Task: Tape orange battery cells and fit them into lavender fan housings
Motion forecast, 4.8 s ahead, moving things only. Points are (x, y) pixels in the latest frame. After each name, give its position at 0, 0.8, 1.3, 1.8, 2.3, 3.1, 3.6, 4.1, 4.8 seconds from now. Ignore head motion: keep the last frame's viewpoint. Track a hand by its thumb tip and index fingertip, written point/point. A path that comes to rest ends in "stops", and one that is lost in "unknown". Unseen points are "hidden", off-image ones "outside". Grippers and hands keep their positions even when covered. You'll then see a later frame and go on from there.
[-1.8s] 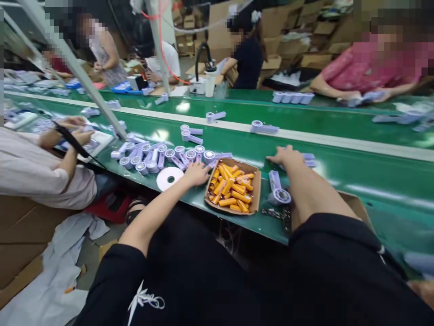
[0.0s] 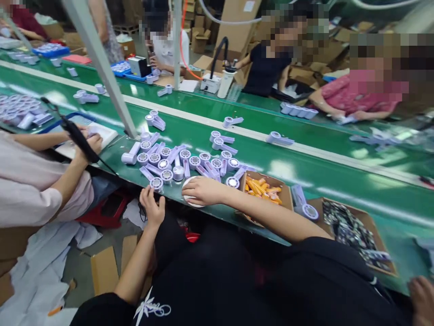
white tape roll: (195, 192) (212, 195) (207, 194) (240, 237) (202, 208) (220, 211) (228, 210) (259, 205) (265, 180)
orange battery cell: hidden hidden hidden hidden hidden (289, 201) (298, 209) (389, 187) (289, 152)
lavender fan housing: (223, 146) (223, 146) (223, 146) (223, 146) (223, 146) (223, 146) (223, 146) (223, 146) (256, 157)
left hand: (164, 194)/(158, 184) (238, 239)/(221, 196) (210, 207)/(210, 180) (242, 245)/(232, 215) (210, 199)/(203, 191) (237, 203)/(227, 196) (248, 202)/(237, 195) (283, 198)/(277, 183) (252, 156)/(253, 158)
right hand: (184, 201)/(180, 197) (240, 256)/(229, 204) (268, 233)/(258, 240) (330, 240)/(305, 241) (270, 231)/(263, 223) (270, 204)/(263, 197) (263, 217)/(256, 206) (389, 188)/(375, 174) (279, 157)/(277, 149)

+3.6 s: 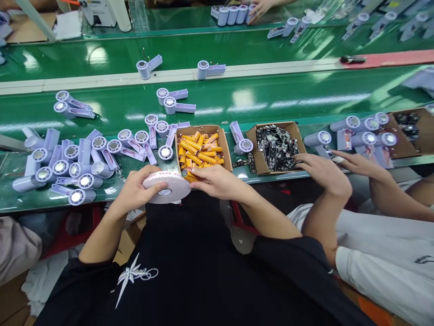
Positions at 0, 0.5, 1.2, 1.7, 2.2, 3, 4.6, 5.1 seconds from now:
white tape roll: (166, 188) (196, 166) (197, 135) (197, 135) (197, 135) (172, 143) (194, 144) (194, 144)
orange battery cell: (193, 177) (262, 115) (204, 103) (202, 107) (218, 107) (250, 106) stops
orange battery cell: hidden hidden hidden hidden hidden (213, 142) (254, 101) (209, 85)
lavender fan housing: (178, 107) (178, 107) (189, 109) (194, 113) (198, 105) (251, 96) stops
lavender fan housing: (171, 95) (171, 95) (171, 95) (171, 95) (171, 95) (171, 95) (215, 86) (184, 105)
left hand: (166, 181)/(159, 175) (201, 156)/(199, 138) (183, 111)/(186, 113) (190, 111)/(191, 111) (201, 108)/(203, 104) (166, 160)/(176, 145) (210, 95)/(211, 91) (179, 110)/(182, 108)
right hand: (187, 186)/(182, 176) (275, 104)/(269, 89) (203, 102)/(200, 92) (201, 109)/(198, 102) unknown

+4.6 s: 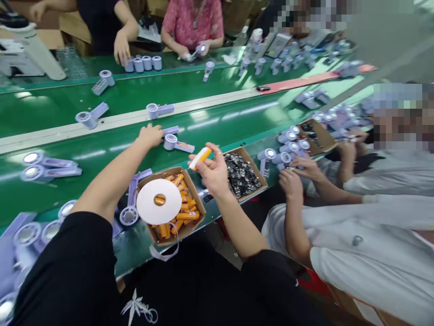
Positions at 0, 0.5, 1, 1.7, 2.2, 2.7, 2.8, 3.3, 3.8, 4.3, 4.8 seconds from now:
white tape roll: (159, 201) (159, 201) (159, 201) (159, 201) (159, 201) (159, 201) (159, 201) (158, 203) (141, 213) (119, 225) (145, 232)
orange battery cell: (201, 158) (164, 134) (151, 142) (159, 143) (162, 145) (165, 154) (167, 159) (178, 185) stops
orange battery cell: hidden hidden hidden hidden hidden hidden hidden hidden hidden (175, 179) (174, 207)
lavender fan housing: (166, 132) (143, 149) (146, 151) (154, 152) (159, 143) (162, 147) (165, 146) (170, 181) stops
left hand: (163, 141)/(164, 135) (136, 157)/(140, 153) (145, 155)/(146, 154) (153, 155)/(154, 154) (160, 139)/(157, 141) (163, 139)/(161, 139) (165, 140)/(164, 138) (148, 226)/(158, 207) unknown
right hand: (192, 165)/(199, 146) (156, 143)/(158, 128) (157, 148)/(155, 139) (163, 151)/(161, 143) (161, 153)/(159, 148) (161, 151)/(162, 150) (164, 152)/(165, 149) (193, 176)/(189, 176) (162, 269)/(165, 265) (173, 183)/(172, 177) (176, 232)/(179, 220)

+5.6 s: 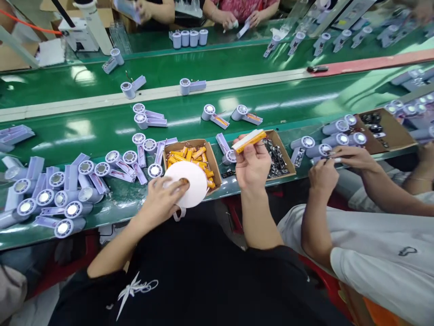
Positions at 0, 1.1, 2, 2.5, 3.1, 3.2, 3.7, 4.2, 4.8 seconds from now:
white tape roll: (185, 184) (197, 188) (196, 184) (190, 181) (163, 172) (159, 176) (168, 184) (182, 207) (178, 168)
orange battery cell: (250, 141) (173, 116) (212, 110) stops
orange battery cell: hidden hidden hidden hidden (197, 156) (203, 144) (200, 166) (209, 182) (228, 184)
lavender fan housing: (148, 111) (160, 119) (206, 106) stops
left hand: (178, 206)/(189, 191) (159, 122)/(160, 121) (181, 190)/(189, 172) (185, 203)/(192, 187) (163, 192)/(169, 176) (160, 195)/(166, 180) (165, 203)/(172, 188) (175, 211)/(183, 200) unknown
right hand: (243, 152)/(245, 142) (168, 114)/(166, 107) (210, 155)/(207, 156) (214, 193)/(212, 191) (197, 155)/(194, 153) (194, 149)/(194, 146) (195, 175)/(192, 162) (210, 159)/(213, 148) (259, 153)/(249, 156)

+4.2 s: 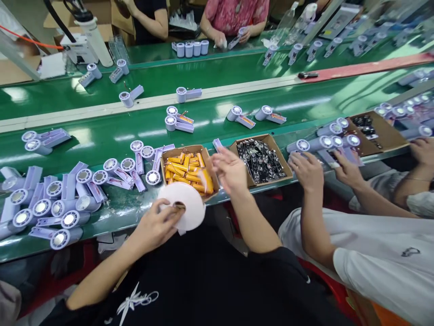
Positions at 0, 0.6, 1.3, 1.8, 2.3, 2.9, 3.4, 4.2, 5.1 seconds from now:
white tape roll: (181, 207) (176, 168) (176, 168) (176, 168) (176, 168) (176, 168) (176, 168) (176, 168) (154, 176)
orange battery cell: (207, 181) (225, 182) (230, 199) (204, 198) (204, 221) (252, 176) (226, 114) (223, 122) (223, 122)
lavender fan housing: (178, 124) (178, 124) (178, 124) (178, 124) (178, 124) (209, 113) (211, 119) (216, 117) (216, 117)
right hand: (208, 158)/(211, 147) (255, 151)/(245, 155) (274, 178)/(260, 180) (249, 200)/(233, 200) (205, 226)/(200, 205) (244, 182)/(252, 168) (222, 120)/(220, 110) (220, 127)/(216, 120) (190, 177)/(190, 171)

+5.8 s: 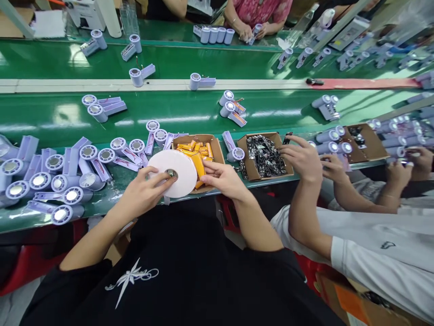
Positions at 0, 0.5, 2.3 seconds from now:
white tape roll: (172, 174) (193, 194) (202, 176)
orange battery cell: (199, 167) (236, 147) (144, 112)
lavender fan housing: (106, 110) (106, 110) (123, 112)
left hand: (161, 188)/(178, 181) (180, 199)/(195, 193) (138, 124)/(137, 123)
right hand: (200, 180)/(194, 162) (227, 147)/(221, 139) (145, 119)/(141, 112)

